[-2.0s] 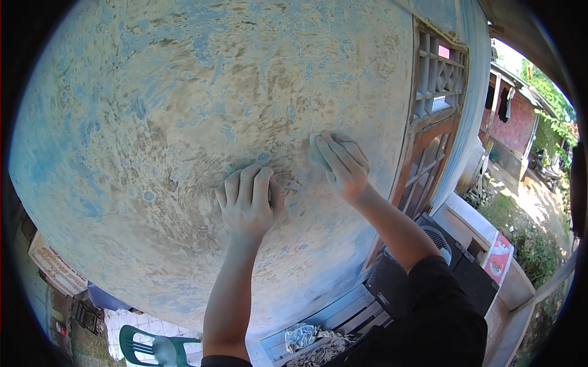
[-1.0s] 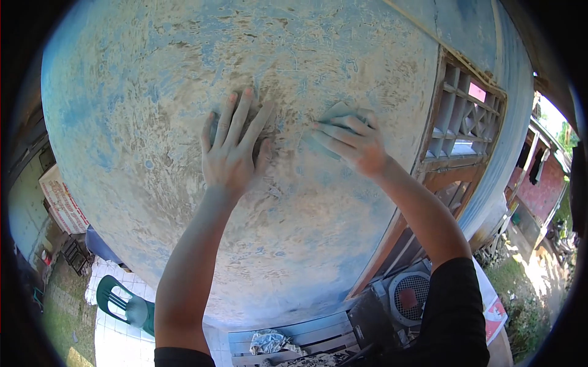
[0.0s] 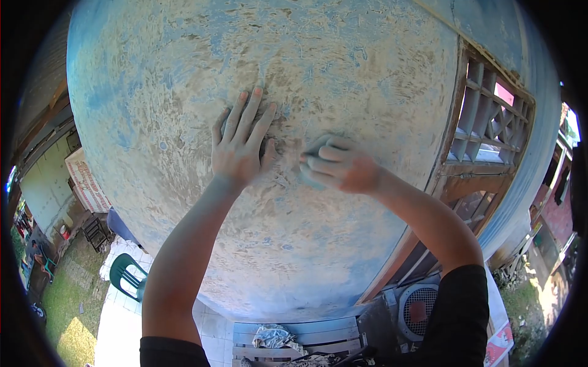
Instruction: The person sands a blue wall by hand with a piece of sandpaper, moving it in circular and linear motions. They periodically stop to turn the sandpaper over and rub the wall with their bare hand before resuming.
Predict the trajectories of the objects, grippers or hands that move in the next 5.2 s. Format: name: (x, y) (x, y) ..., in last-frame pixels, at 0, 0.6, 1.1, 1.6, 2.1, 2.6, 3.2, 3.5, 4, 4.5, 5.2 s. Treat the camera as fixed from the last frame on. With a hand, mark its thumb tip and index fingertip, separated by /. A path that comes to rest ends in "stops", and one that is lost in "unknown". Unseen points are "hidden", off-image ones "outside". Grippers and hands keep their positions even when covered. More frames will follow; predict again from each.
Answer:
pale blue-gray sandpaper: (319, 161) (342, 126) (341, 139) (330, 140) (336, 129) (335, 139) (328, 138) (327, 137) (325, 114) (324, 119) (334, 133)
left hand: (266, 137)/(271, 103) (264, 139)/(270, 109) (263, 139)/(270, 112) (264, 140)/(269, 113) (285, 133)/(284, 109) (317, 129)/(312, 121) (304, 128)/(303, 124) (301, 124)/(299, 120) (299, 113)/(295, 110) (275, 121)/(272, 117) (259, 149)/(259, 142)
right hand: (315, 164)/(309, 162) (336, 137)/(327, 134) (328, 168)/(317, 157) (327, 166)/(314, 157) (334, 160)/(325, 153) (325, 166)/(323, 160) (318, 168)/(313, 156) (303, 166)/(303, 149) (314, 151)/(310, 133) (303, 156)/(302, 137) (311, 160)/(310, 146)

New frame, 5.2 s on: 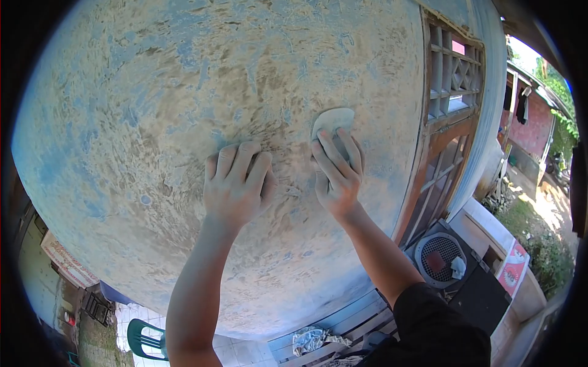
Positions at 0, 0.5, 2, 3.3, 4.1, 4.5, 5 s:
pale blue-gray sandpaper: (333, 126) (349, 124) (329, 110) (334, 117) (340, 156) (333, 143) (337, 140)
left hand: (263, 166)/(264, 159) (270, 166)/(272, 143) (273, 168)/(275, 134) (277, 166)/(287, 140) (276, 167)/(285, 146) stops
right hand: (316, 160)/(312, 146) (327, 157)/(326, 141) (319, 151)/(311, 138) (319, 159)/(311, 141) (324, 185)/(319, 170) (318, 179)/(313, 164) (323, 174)/(317, 160)

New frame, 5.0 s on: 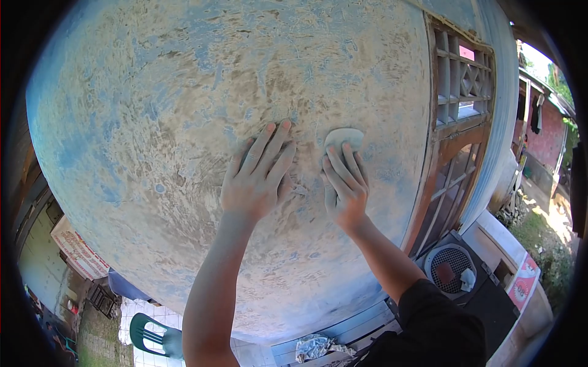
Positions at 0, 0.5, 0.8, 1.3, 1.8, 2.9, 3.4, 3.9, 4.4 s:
pale blue-gray sandpaper: (344, 142) (339, 149) (346, 97) (328, 116) (320, 120) (311, 116) (379, 114) (402, 171) (404, 183)
left hand: (283, 165)/(291, 147) (281, 166)/(287, 148) (282, 165)/(287, 148) (284, 164)/(286, 149) (280, 163)/(285, 150) (281, 167)/(273, 160) (269, 168)/(273, 147) (283, 176)/(279, 147) (322, 159)/(336, 130)
right hand: (330, 175)/(324, 161) (327, 174)/(321, 162) (325, 131)/(322, 115) (319, 151)/(315, 137) (316, 161)/(309, 148) (315, 119)/(305, 91) (363, 122)/(352, 102) (393, 170)/(399, 152) (390, 186)/(398, 167)

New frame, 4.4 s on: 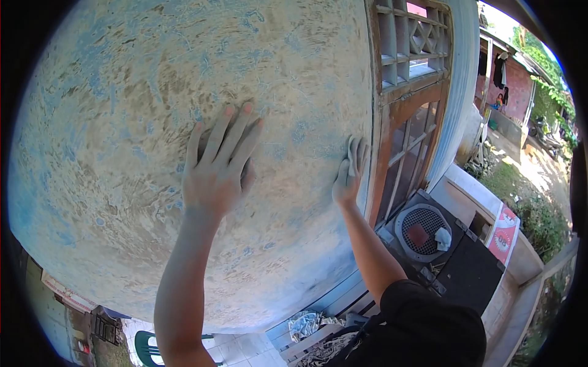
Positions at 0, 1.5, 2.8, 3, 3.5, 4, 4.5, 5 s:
pale blue-gray sandpaper: (352, 156) (366, 179) (368, 175) (319, 195) (325, 209) (331, 208) (330, 205) (327, 196)
left hand: (243, 153)/(252, 118) (302, 153)/(313, 138) (307, 171)/(312, 162) (305, 176)/(311, 165) (299, 186)/(308, 175) (299, 188)/(304, 181) (296, 193)/(302, 184) (297, 195)/(307, 180)
right hand: (336, 161)/(342, 140) (361, 176)/(366, 168) (363, 172)/(372, 161) (318, 193)/(321, 173) (319, 206)/(321, 186) (323, 205)/(325, 187) (325, 198)/(331, 181) (325, 189)/(328, 172)

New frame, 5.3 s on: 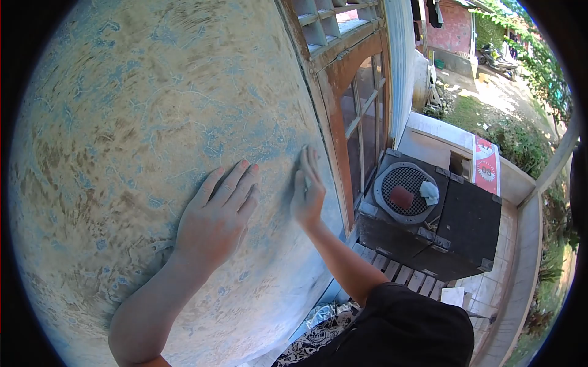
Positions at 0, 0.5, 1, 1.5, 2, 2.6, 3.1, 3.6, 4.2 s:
pale blue-gray sandpaper: (301, 176) (291, 188) (293, 187) (301, 193) (307, 177) (320, 159) (309, 169) (311, 163) (288, 197)
left hand: (243, 214)/(251, 191) (252, 218)/(257, 193) (249, 217)/(256, 196) (253, 215)/(256, 196) (250, 216)/(256, 196) (250, 219)/(258, 196) (257, 217)/(259, 203) (248, 218)/(255, 198) (244, 223)/(254, 199)
right hand: (299, 171)/(305, 151) (294, 182)/(294, 164) (292, 185)/(291, 167) (296, 190)/(293, 173) (304, 175)/(305, 156) (317, 160)/(320, 141) (306, 166)/(311, 146) (308, 161)/(311, 142) (290, 192)/(289, 171)

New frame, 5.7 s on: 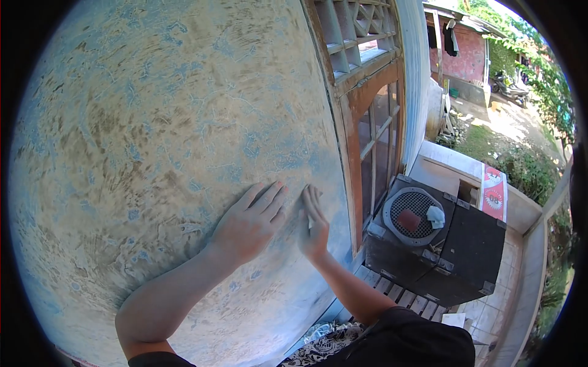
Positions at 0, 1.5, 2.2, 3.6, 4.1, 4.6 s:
pale blue-gray sandpaper: (308, 213) (302, 193) (332, 164) (321, 151) (331, 156) (310, 206)
left hand: (267, 226)/(278, 207) (279, 213)/(284, 195) (275, 204)/(280, 188) (270, 200)/(274, 180) (264, 206)/(269, 185) (288, 218)/(296, 177)
right hand: (302, 209)/(305, 189) (306, 191)/(308, 172) (330, 162)/(332, 146) (313, 154)/(321, 131) (341, 152)/(337, 135) (327, 189)/(306, 188)

